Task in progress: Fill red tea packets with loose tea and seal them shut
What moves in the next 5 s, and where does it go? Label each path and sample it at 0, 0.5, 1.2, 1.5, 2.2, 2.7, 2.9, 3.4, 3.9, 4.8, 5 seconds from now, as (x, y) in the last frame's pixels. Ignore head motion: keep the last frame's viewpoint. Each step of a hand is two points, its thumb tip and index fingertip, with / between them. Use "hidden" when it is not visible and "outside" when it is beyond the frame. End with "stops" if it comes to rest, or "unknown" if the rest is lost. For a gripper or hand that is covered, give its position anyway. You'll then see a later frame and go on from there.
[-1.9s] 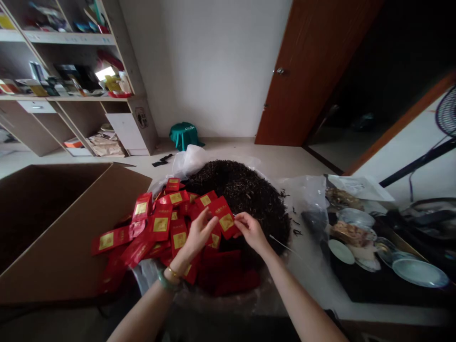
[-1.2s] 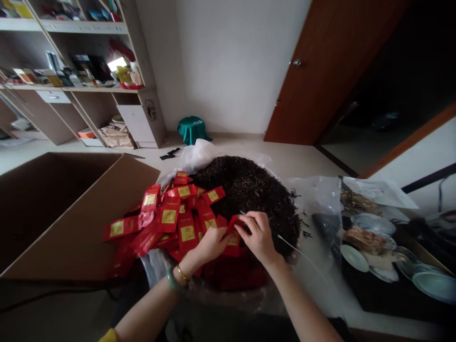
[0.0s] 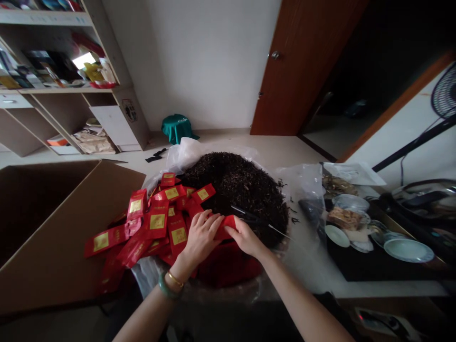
red tea packet: (224, 227) (222, 227) (221, 227) (221, 227) (215, 221) (217, 223) (215, 220) (213, 218) (209, 220) stops
left hand: (221, 234)/(223, 216) (221, 234)/(223, 215) (221, 235)/(223, 217) (220, 233)/(221, 217) (217, 227)/(213, 213) (219, 230)/(215, 215) (217, 229)/(214, 213) (217, 226)/(211, 211) (216, 222)/(209, 209) (213, 226)/(212, 214) (213, 226)/(212, 215)
right hand: (224, 226)/(221, 223) (225, 222)/(217, 225) (226, 224)/(216, 224) (230, 220)/(216, 228) (227, 250)/(220, 232) unknown

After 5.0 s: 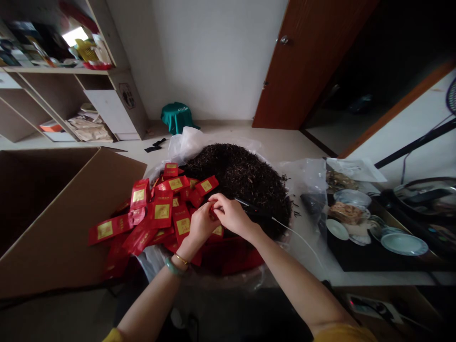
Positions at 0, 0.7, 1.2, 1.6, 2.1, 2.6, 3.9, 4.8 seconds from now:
red tea packet: (214, 214) (215, 215) (215, 215) (215, 213) (214, 213) (214, 213) (220, 216) (219, 226)
left hand: (218, 217)/(217, 207) (220, 217)/(218, 205) (220, 218)/(217, 204) (221, 218)/(216, 202) (215, 216)/(215, 204) (218, 216)/(215, 200) (232, 225)/(223, 214) (221, 209)/(221, 207)
right hand: (216, 209)/(208, 200) (228, 236)/(225, 220) (234, 222)/(229, 218) (223, 204)/(217, 200) (215, 213)/(208, 198) (219, 212)/(219, 216) (227, 214)/(225, 220) (224, 206)/(227, 208)

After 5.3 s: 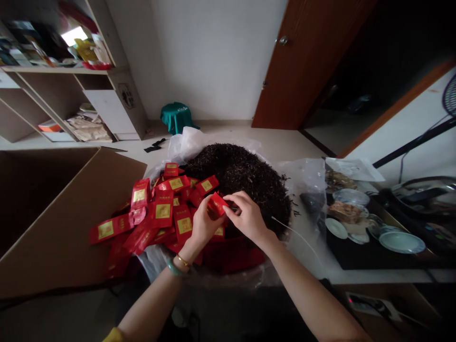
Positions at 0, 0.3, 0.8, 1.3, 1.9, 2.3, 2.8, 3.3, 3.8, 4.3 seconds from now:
right hand: (225, 206)/(222, 201) (221, 204)/(222, 209) (226, 202)/(221, 202) (236, 230)/(229, 217) (236, 219)/(232, 215) (223, 203)/(217, 195) (231, 199)/(229, 198) (229, 198)/(227, 199) (228, 200)/(223, 201) (226, 207)/(222, 210)

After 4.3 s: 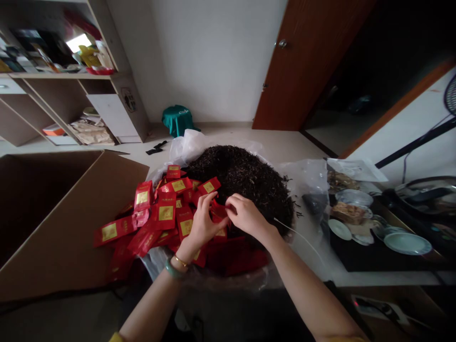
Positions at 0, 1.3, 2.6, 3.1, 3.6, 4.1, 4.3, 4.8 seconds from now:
red tea packet: (217, 214) (219, 221) (220, 226) (220, 226) (220, 225) (219, 223) (219, 224) (216, 225)
black handheld heat sealer: hidden (255, 211) (232, 207) (234, 207) (232, 207) (252, 196) (253, 203) (258, 205)
left hand: (223, 216)/(216, 193) (230, 218)/(227, 215) (233, 221)/(228, 221) (234, 223)/(228, 221) (233, 222)/(227, 222) (227, 209)/(224, 209) (223, 205)/(223, 211) (216, 202)/(214, 214)
right hand: (228, 209)/(225, 211) (247, 213)/(246, 200) (227, 216)/(224, 205) (229, 213)/(226, 205) (229, 214)/(226, 207) (245, 201)/(243, 193) (241, 201)/(239, 195) (220, 205)/(222, 209)

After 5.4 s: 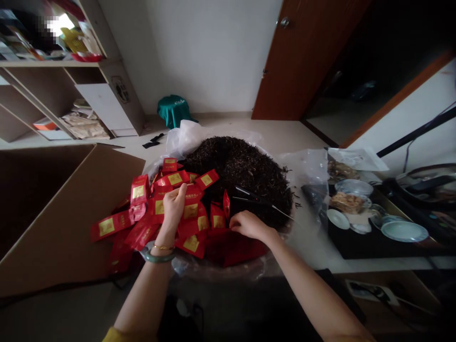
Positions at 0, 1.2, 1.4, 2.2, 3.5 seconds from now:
red tea packet: (190, 204) (188, 195) (188, 195) hidden hidden
red tea packet: hidden hidden hidden (219, 204) (227, 208)
red tea packet: (207, 180) (204, 176) (198, 173) (208, 178) (208, 178)
left hand: (185, 185)/(189, 194) (173, 187)/(170, 175) (173, 187)/(164, 170) (217, 204)/(207, 216) (226, 216)/(227, 200)
right hand: (234, 229)/(230, 232) (206, 185)/(202, 189) (204, 179)/(201, 182) (222, 195)/(211, 187) (230, 208)/(224, 201)

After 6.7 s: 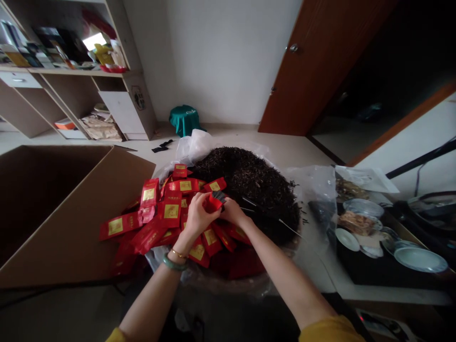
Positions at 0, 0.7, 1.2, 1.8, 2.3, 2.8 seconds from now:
right hand: (217, 214)/(214, 208) (226, 204)/(217, 193) (230, 203)/(222, 201) (224, 210)/(213, 195) (216, 220)/(208, 194) (223, 204)/(216, 196)

